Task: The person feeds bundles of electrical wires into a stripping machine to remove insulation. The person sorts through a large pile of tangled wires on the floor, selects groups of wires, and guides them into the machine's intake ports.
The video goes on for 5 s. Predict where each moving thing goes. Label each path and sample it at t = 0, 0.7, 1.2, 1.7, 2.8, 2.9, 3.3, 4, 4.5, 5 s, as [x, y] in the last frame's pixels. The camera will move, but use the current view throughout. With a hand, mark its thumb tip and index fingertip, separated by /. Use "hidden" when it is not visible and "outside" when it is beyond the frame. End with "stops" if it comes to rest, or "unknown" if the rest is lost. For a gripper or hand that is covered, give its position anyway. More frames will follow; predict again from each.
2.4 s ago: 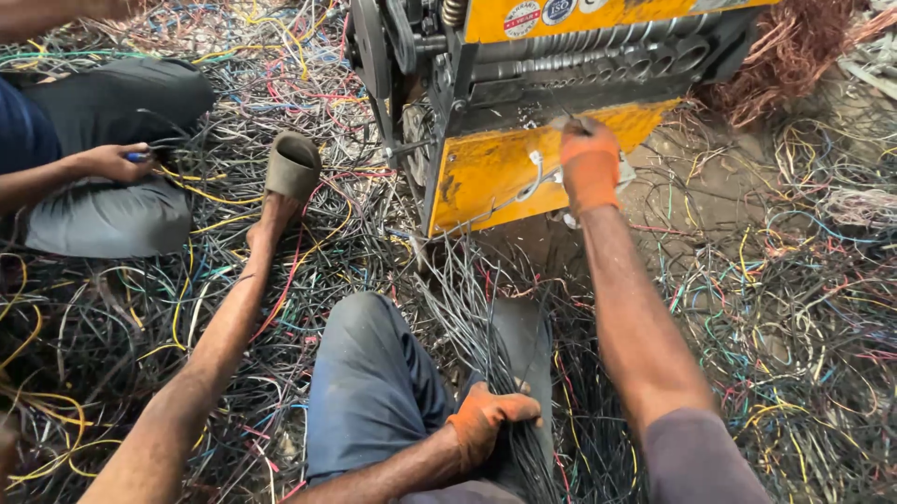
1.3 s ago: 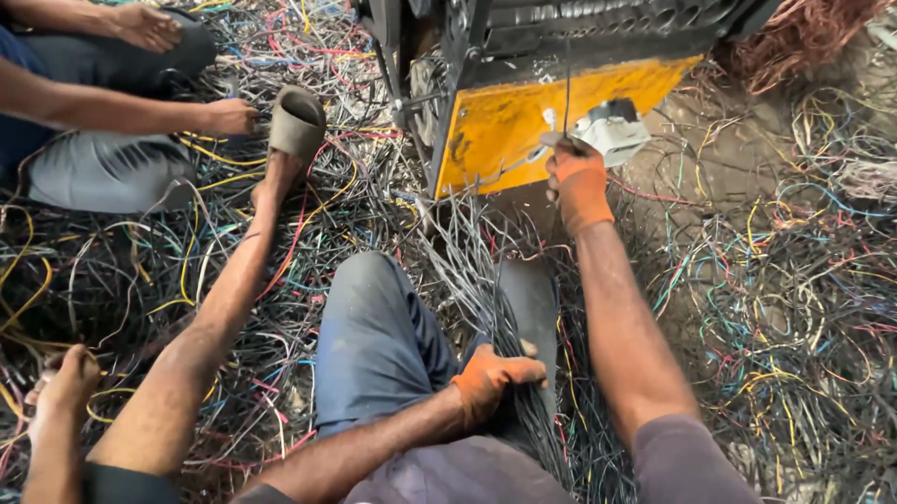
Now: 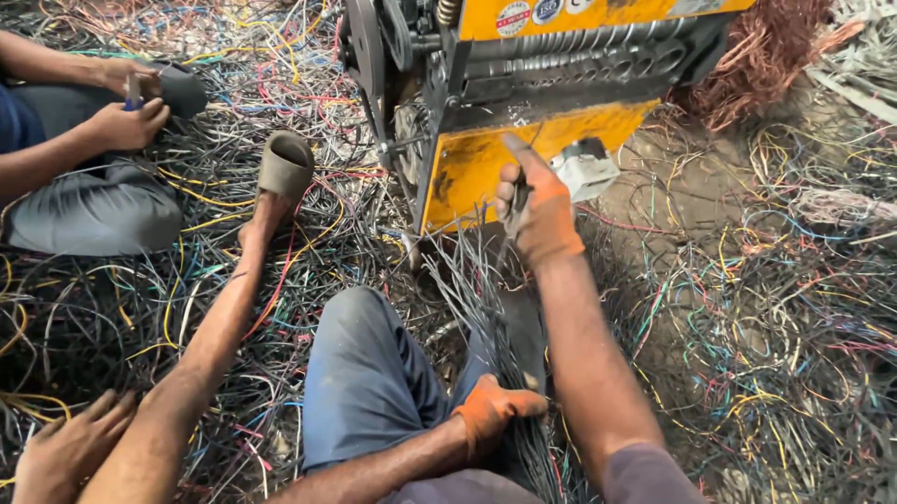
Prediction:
bundle of grey wires: [507, 371] [504, 370] [504, 372] [508, 365] [546, 448] [544, 465] [556, 480] [527, 428] [524, 415] [532, 402]
single grey wire: [521, 175] [528, 144] [546, 126] [536, 188] hidden hidden hidden hidden hidden hidden
single grey wire: hidden hidden hidden hidden hidden hidden hidden [566, 252] [548, 137] [542, 193]
left hand: [536, 402]/[536, 400] [537, 410]/[533, 392] [533, 415]/[531, 406] [529, 407]/[529, 405] [570, 476]/[558, 503] [574, 501]/outside outside [504, 444]/[548, 444] [518, 412]/[548, 416] [526, 403]/[554, 408]
right hand: [517, 154]/[500, 146] [524, 153]/[521, 158] [550, 131]/[551, 135] [533, 108]/[535, 120] [570, 266]/[557, 272] [571, 294]/[563, 306] [549, 321]/[558, 327] [595, 165]/[588, 167] [561, 140]/[548, 143] [546, 115]/[544, 119]

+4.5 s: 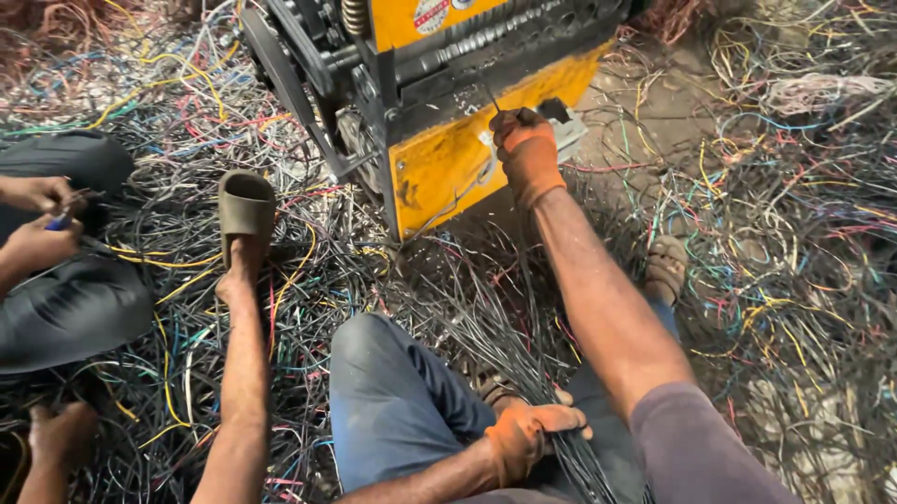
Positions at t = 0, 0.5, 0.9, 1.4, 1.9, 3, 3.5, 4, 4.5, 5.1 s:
bundle of grey wires: [541, 395] [546, 379] [544, 359] [547, 342] [551, 353] [538, 359] [539, 356] [533, 361] [538, 356] [549, 367]
single grey wire: [499, 112] [507, 170] [498, 153] [505, 160] [525, 176] hidden hidden hidden hidden hidden
single grey wire: hidden hidden hidden hidden hidden [521, 202] [525, 201] [520, 217] [508, 153] hidden
left hand: [535, 394]/[564, 389] [540, 382]/[568, 380] [545, 372]/[561, 377] [562, 356]/[567, 350] [565, 360]/[568, 362] [554, 371]/[561, 365] [544, 364]/[559, 368] [546, 368]/[546, 385] [551, 366]/[564, 363] [550, 370]/[568, 375]
right hand: [513, 112]/[500, 119] [491, 88]/[490, 92] [484, 94]/[486, 92] [500, 166]/[488, 168] [527, 200]/[510, 200] [511, 130]/[511, 130] [526, 108]/[529, 108] [496, 108]/[493, 113] [503, 154]/[498, 155] [495, 249]/[510, 240]

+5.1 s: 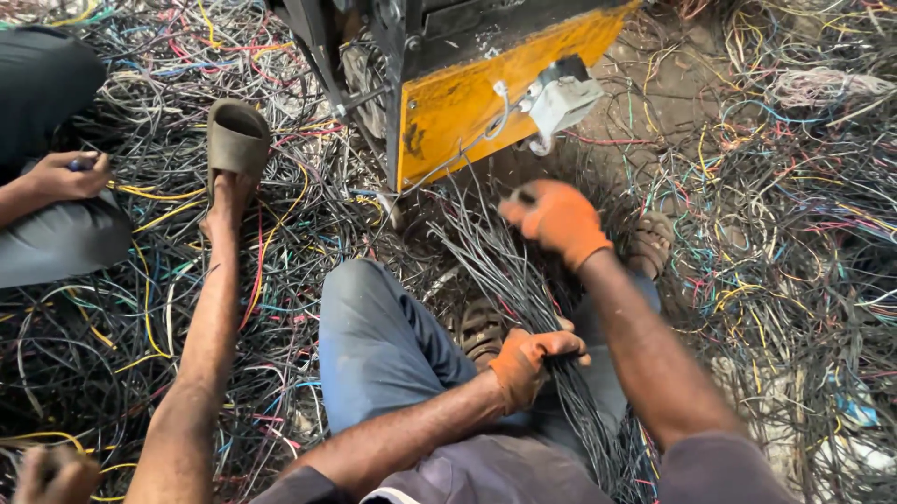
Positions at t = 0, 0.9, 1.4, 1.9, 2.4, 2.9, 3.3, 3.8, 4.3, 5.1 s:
bundle of grey wires: [544, 325] [523, 326] [517, 325] [516, 323] [521, 312] [528, 317] [533, 324] [537, 322] [537, 320] [533, 316]
single grey wire: hidden [573, 174] [538, 158] [525, 155] [519, 150] [557, 197] [556, 216] hidden hidden hidden
left hand: [544, 328]/[561, 334] [539, 342]/[547, 348] [518, 345]/[524, 350] [513, 339]/[527, 344] [540, 334]/[550, 338] [543, 350]/[557, 354] [555, 344]/[567, 346] [557, 345]/[566, 345] [553, 342]/[563, 343] [563, 335]/[568, 337]
right hand: [508, 201]/[522, 194] [591, 52]/[588, 46] [551, 62]/[546, 57] [535, 55]/[529, 49] [508, 34]/[496, 39] [548, 116]/[537, 113] [543, 147]/[526, 150] [500, 214]/[506, 213] [546, 92]/[541, 90] [535, 64]/[535, 67]

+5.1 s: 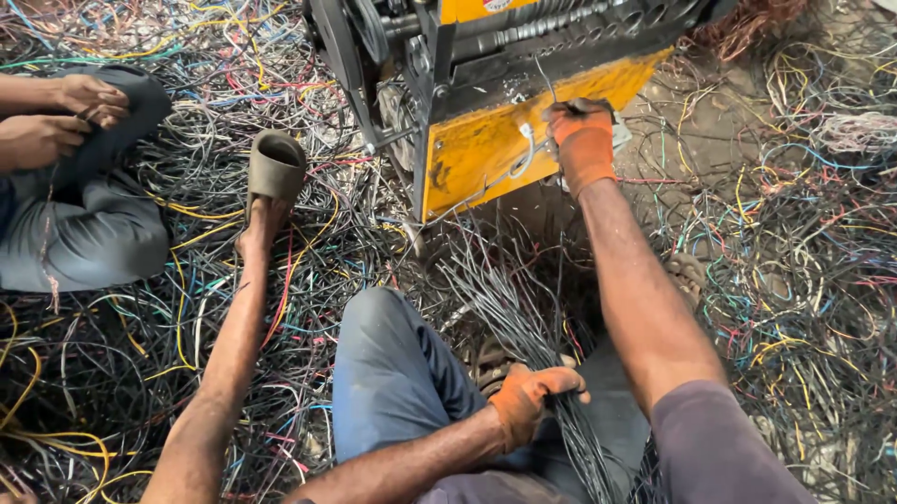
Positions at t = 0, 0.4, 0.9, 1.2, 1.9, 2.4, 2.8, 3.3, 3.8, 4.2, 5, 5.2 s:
single grey wire: [559, 196] [552, 193] [551, 196] [554, 194] [565, 260] hidden hidden hidden hidden hidden hidden hidden
single grey wire: hidden hidden hidden hidden hidden hidden [574, 227] [566, 222] [563, 210] [541, 212] [552, 221] [553, 225]
left hand: [572, 382]/[578, 384] [574, 380]/[581, 381] [557, 365]/[573, 363] [570, 363]/[579, 371] [568, 363]/[576, 356] [577, 369]/[583, 369] [564, 365]/[573, 358] [567, 368]/[569, 361] [562, 364]/[562, 363] [573, 367]/[563, 369] [569, 372]/[570, 370] [560, 370]/[560, 378]
right hand: [555, 108]/[555, 110] [536, 81]/[542, 80] [548, 75]/[559, 70] [534, 69]/[544, 74] [555, 188]/[544, 190] [534, 274]/[536, 273] [575, 120]/[576, 121] [567, 87]/[568, 88] [557, 67]/[563, 65] [546, 83]/[551, 88] [528, 74]/[530, 75] [537, 95]/[537, 96]

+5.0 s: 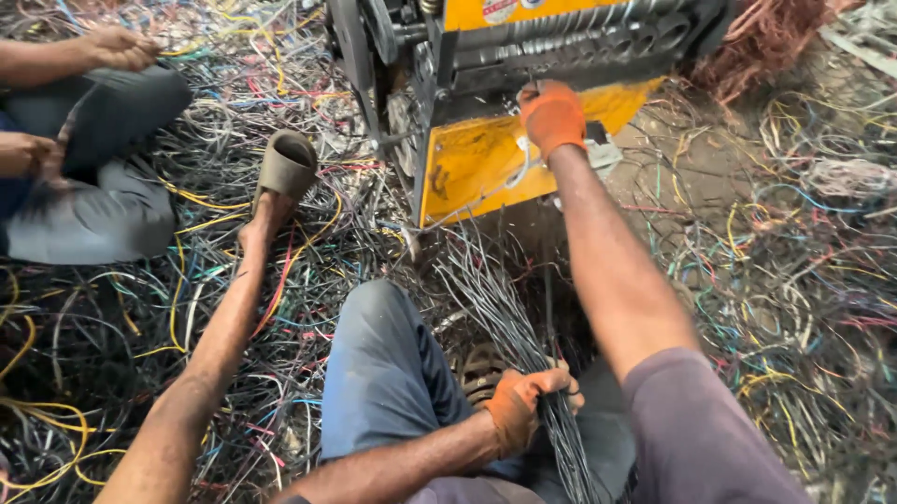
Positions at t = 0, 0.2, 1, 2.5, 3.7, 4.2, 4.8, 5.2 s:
bundle of grey wires: [535, 364] [530, 363] [536, 359] [530, 338] [534, 351] [530, 347] [520, 351] [517, 352]
single grey wire: [545, 231] [546, 235] [531, 265] hidden hidden hidden hidden hidden
single grey wire: hidden hidden hidden [558, 208] [558, 189] hidden hidden hidden
single grey wire: hidden hidden hidden hidden hidden [546, 298] [556, 237] [551, 235]
left hand: [555, 375]/[556, 374] [546, 373]/[546, 381] [565, 375]/[565, 362] [557, 351]/[557, 340] [551, 361]/[559, 349] [543, 359]/[560, 357] [545, 362]/[553, 355] [545, 362]/[549, 352]
right hand: [529, 90]/[531, 92] [536, 110]/[536, 112] [522, 199]/[517, 208] [571, 83]/[567, 88] [553, 214]/[540, 222] [540, 265]/[536, 269] [557, 174]/[555, 169] [569, 149]/[560, 149]

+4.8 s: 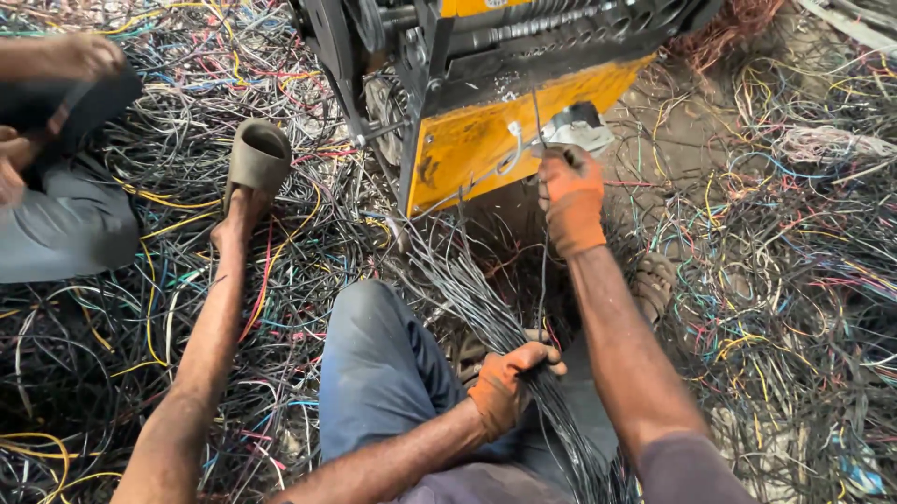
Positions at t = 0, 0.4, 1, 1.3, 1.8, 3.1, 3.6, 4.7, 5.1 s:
bundle of grey wires: [513, 340] [510, 341] [516, 345] [511, 342] [532, 350] [524, 348] [527, 339] [527, 336] [519, 341]
single grey wire: [545, 224] [539, 222] [553, 208] [542, 230] [574, 257] hidden hidden hidden hidden
right hand: [545, 160]/[543, 154] [556, 134]/[547, 134] [547, 94]/[545, 90] [532, 117]/[524, 128] [562, 194]/[559, 195] [540, 93]/[538, 104] [529, 92]/[532, 96] [518, 67]/[513, 74] [529, 126]/[522, 126]

